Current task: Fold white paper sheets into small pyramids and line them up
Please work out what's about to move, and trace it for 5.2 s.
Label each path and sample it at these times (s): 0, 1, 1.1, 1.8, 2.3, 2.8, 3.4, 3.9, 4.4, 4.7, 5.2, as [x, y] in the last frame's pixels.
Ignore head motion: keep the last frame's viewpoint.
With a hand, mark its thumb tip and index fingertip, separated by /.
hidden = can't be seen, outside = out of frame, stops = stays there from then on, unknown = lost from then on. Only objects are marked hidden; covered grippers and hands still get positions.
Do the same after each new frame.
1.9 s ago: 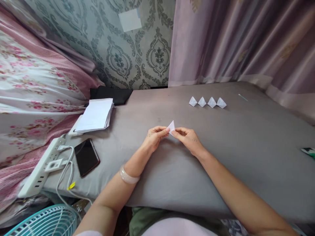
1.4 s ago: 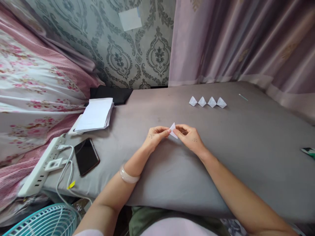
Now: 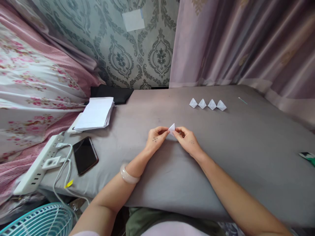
small folded white paper pyramid: [172, 128] [175, 140] [174, 139] [172, 129] [172, 131] [172, 130] [174, 139] [172, 135] stops
left hand: [170, 131]/[170, 131] [173, 138]/[172, 142] [174, 139]/[172, 141] [172, 133]/[169, 125] [173, 133]/[169, 127] [174, 133]/[172, 133] [175, 135]/[172, 138] [173, 132]/[171, 135] [173, 135]/[172, 133] [172, 134]/[173, 132] [172, 136]/[171, 135]
right hand: [173, 132]/[172, 132] [177, 138]/[176, 144] [176, 138]/[176, 143] [173, 132]/[175, 125] [173, 131]/[172, 128] [174, 128]/[172, 127] [172, 131]/[173, 136] [172, 133]/[172, 135] [172, 136]/[171, 137] [173, 134]/[172, 133] [173, 135]/[173, 134]

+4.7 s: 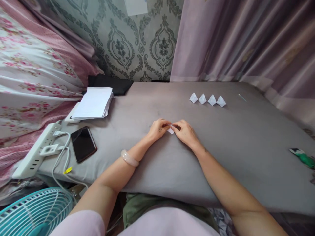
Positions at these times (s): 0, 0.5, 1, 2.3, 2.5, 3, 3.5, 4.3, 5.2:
left hand: [171, 126]/[173, 125] [171, 128]/[170, 128] [170, 129]/[170, 129] [166, 135]/[169, 133] [161, 131]/[168, 130] [163, 135]/[167, 136] [171, 129]/[169, 130] [170, 133]/[169, 129] [174, 128]/[173, 129]
right hand: [172, 127]/[171, 126] [172, 128]/[172, 127] [173, 128]/[172, 128] [175, 134]/[170, 133] [177, 134]/[170, 133] [177, 135]/[170, 133] [174, 131]/[171, 132] [173, 133]/[172, 128] [178, 128]/[174, 128]

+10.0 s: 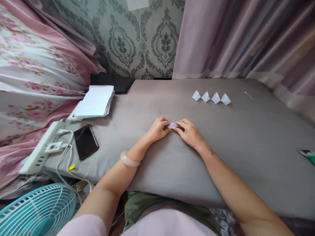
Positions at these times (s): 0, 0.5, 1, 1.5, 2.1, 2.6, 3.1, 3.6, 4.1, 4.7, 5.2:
left hand: [172, 130]/[172, 126] [172, 131]/[175, 126] [174, 127]/[175, 127] [173, 125]/[174, 126] [164, 126]/[168, 124] [165, 126]/[169, 127] [168, 127]/[168, 127] [166, 128]/[170, 126] [166, 127]/[171, 129] [167, 121]/[170, 116] [168, 120]/[169, 119]
right hand: [175, 128]/[172, 123] [177, 128]/[174, 128] [176, 128]/[174, 128] [176, 126]/[172, 127] [182, 127]/[180, 125] [183, 128]/[176, 126] [178, 129]/[177, 132] [179, 130]/[176, 129] [179, 131]/[173, 130] [173, 129]/[172, 127] [169, 133]/[167, 127]

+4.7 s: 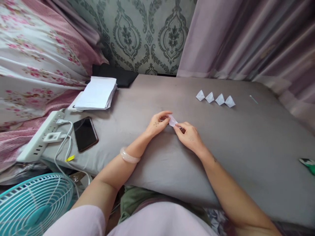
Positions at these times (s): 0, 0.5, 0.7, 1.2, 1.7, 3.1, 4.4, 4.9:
small folded white paper pyramid: [173, 121] [169, 124] [169, 122] [167, 124] [167, 121] [165, 121] [192, 94] [192, 93]
left hand: [170, 119]/[173, 114] [171, 119]/[172, 118] [170, 117]/[170, 117] [166, 118]/[168, 116] [169, 119]/[169, 119] [166, 114]/[166, 118] [160, 107]/[162, 111] [161, 108]/[163, 111]
right hand: [176, 128]/[174, 126] [171, 131]/[169, 126] [170, 131]/[169, 130] [168, 133]/[166, 134] [169, 131]/[167, 130] [168, 131]/[165, 130] [192, 99]/[190, 100] [192, 99]/[191, 97]

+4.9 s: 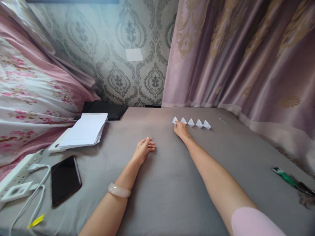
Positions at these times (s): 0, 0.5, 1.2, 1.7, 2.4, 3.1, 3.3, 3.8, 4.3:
white paper sheet: [86, 128] [86, 128] [86, 128] [86, 128] [86, 128] [87, 127] [86, 126] [94, 129] [145, 138]
left hand: [150, 137]/[152, 140] [154, 140]/[153, 142] [153, 142]/[153, 143] [154, 145]/[156, 146] [122, 144]/[125, 140] [93, 144]/[93, 132] [90, 141]/[90, 135] [108, 141]/[114, 136] [132, 149]/[130, 148]
right hand: [176, 125]/[175, 124] [168, 151]/[167, 148] [165, 158]/[165, 151] [169, 160]/[166, 154] [168, 158]/[166, 153] [168, 158]/[166, 153] [168, 158]/[166, 153] [168, 157]/[165, 153] [170, 151]/[170, 144]

